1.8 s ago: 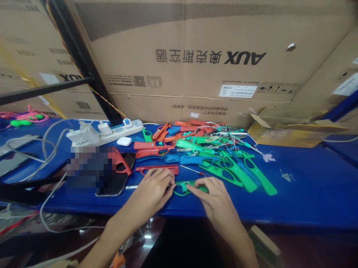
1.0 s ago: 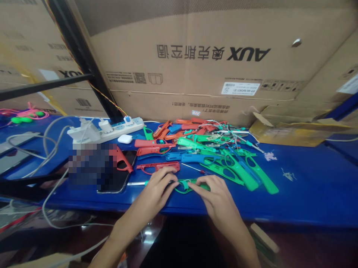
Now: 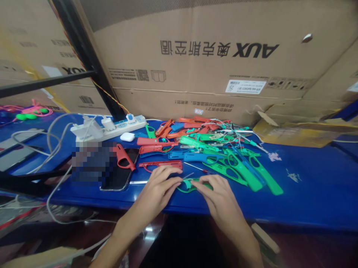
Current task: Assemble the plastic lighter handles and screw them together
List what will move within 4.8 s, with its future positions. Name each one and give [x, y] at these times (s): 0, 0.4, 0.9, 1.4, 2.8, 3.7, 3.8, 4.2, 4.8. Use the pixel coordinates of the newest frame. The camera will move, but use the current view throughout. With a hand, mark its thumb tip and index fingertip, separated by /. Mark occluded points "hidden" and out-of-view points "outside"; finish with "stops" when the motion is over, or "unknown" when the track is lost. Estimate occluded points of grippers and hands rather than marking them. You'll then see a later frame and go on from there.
left hand: [179, 184]/[185, 182] [183, 178]/[183, 182] [185, 177]/[185, 179] [182, 177]/[184, 175] [178, 182]/[186, 174] [178, 179]/[180, 181] stops
right hand: [202, 189]/[189, 181] [200, 187]/[195, 185] [201, 188]/[194, 187] [206, 187]/[188, 180] [193, 192]/[190, 176] [198, 189]/[189, 179] stops

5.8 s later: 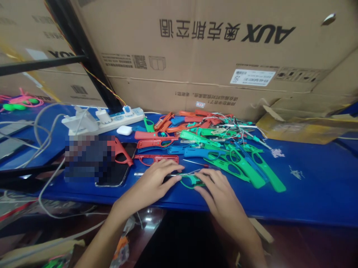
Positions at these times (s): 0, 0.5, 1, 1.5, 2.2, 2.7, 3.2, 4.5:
left hand: [181, 178]/[186, 170] [185, 176]/[187, 175] [184, 178]/[188, 176] [175, 176]/[178, 174] [175, 176]/[176, 176] [174, 177]/[178, 178] [194, 180]/[191, 182] [193, 189]/[191, 174]
right hand: [197, 187]/[194, 175] [197, 186]/[194, 177] [197, 186]/[193, 177] [197, 187]/[193, 179] [198, 187]/[192, 179] [197, 189]/[193, 179] [201, 185]/[199, 177] [203, 188]/[199, 184]

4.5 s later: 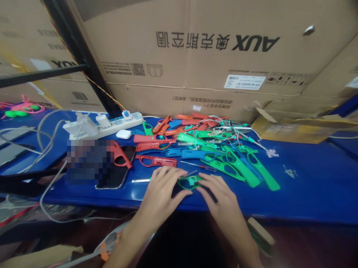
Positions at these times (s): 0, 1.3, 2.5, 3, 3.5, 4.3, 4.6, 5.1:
tiny pale pink plastic lever: hidden hidden hidden [283, 153] [276, 141] [207, 131] [207, 134] [202, 140]
left hand: [190, 190]/[188, 175] [187, 192]/[196, 185] [186, 140]/[189, 143] [187, 136]/[190, 136] [191, 137]/[193, 138] [200, 146]/[202, 144] [200, 146]/[199, 137] [198, 142]/[198, 139]
right hand: [200, 188]/[196, 184] [201, 188]/[196, 184] [283, 165]/[278, 164] unknown

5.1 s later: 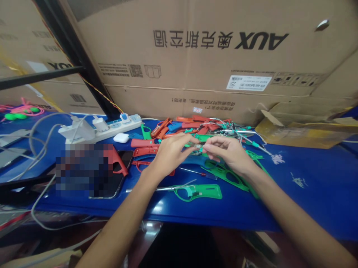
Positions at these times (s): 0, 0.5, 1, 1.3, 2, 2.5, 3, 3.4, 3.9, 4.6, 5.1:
small clear gas cartridge: [194, 147] [194, 147] [196, 145] [197, 144] [197, 141] [196, 142] [200, 145] [201, 145] [202, 145] [212, 178] [209, 191]
tiny pale pink plastic lever: [201, 150] [200, 149] [200, 147] [200, 147] [202, 144] [203, 144] [204, 146] [202, 145] [204, 146] [209, 168] [197, 189]
left hand: [197, 148]/[198, 146] [197, 147]/[198, 146] [197, 142]/[200, 144] [198, 142]/[201, 144] [196, 141]/[197, 142] [203, 147]/[201, 142] [204, 149]/[203, 144] [206, 150]/[205, 145] [206, 152]/[206, 144] [199, 170]/[199, 154] [191, 184]/[193, 186]
right hand: [203, 147]/[204, 150] [201, 147]/[202, 152] [201, 148]/[203, 152] [201, 148]/[203, 150] [205, 140]/[206, 144] [207, 140]/[207, 145] [207, 143]/[206, 148] [209, 143]/[208, 147] [211, 144]/[209, 146] [214, 178]/[206, 176] [207, 194]/[203, 188]

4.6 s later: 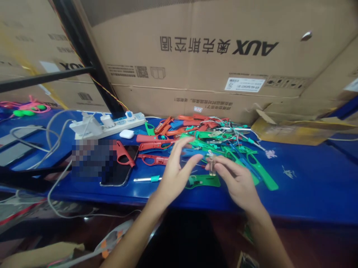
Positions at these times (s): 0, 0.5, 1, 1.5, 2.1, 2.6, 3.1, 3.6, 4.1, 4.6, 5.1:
small clear gas cartridge: [212, 165] [209, 178] [206, 181] [207, 181] [208, 180] [208, 179] [208, 179] [208, 180] stops
tiny pale pink plastic lever: [210, 153] [199, 175] [196, 179] [197, 178] [198, 177] [199, 176] [200, 176] [199, 177] stops
left hand: [201, 158]/[201, 145] [193, 174]/[195, 176] [191, 177]/[194, 178] [192, 179]/[196, 181] [192, 179]/[196, 180] [193, 180]/[196, 179] [192, 180]/[196, 179] [193, 181]/[197, 183] [193, 181]/[198, 184] stops
right hand: [214, 165]/[207, 165] [208, 181]/[204, 176] [205, 185]/[201, 183] [204, 185]/[201, 182] [205, 184]/[203, 180] [208, 182]/[204, 177] [207, 182]/[204, 177] [206, 184]/[203, 180] stops

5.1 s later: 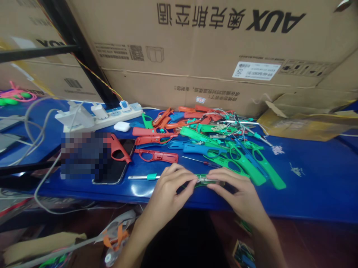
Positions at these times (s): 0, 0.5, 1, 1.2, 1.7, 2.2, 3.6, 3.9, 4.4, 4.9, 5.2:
left hand: [197, 182]/[202, 184] [197, 182]/[202, 184] [197, 183]/[203, 181] [197, 183]/[201, 182] [197, 182]/[199, 176] [189, 190]/[189, 178] [187, 187]/[195, 181] [187, 187]/[196, 180] [188, 187]/[196, 180] [189, 188]/[195, 177] [189, 189]/[197, 182]

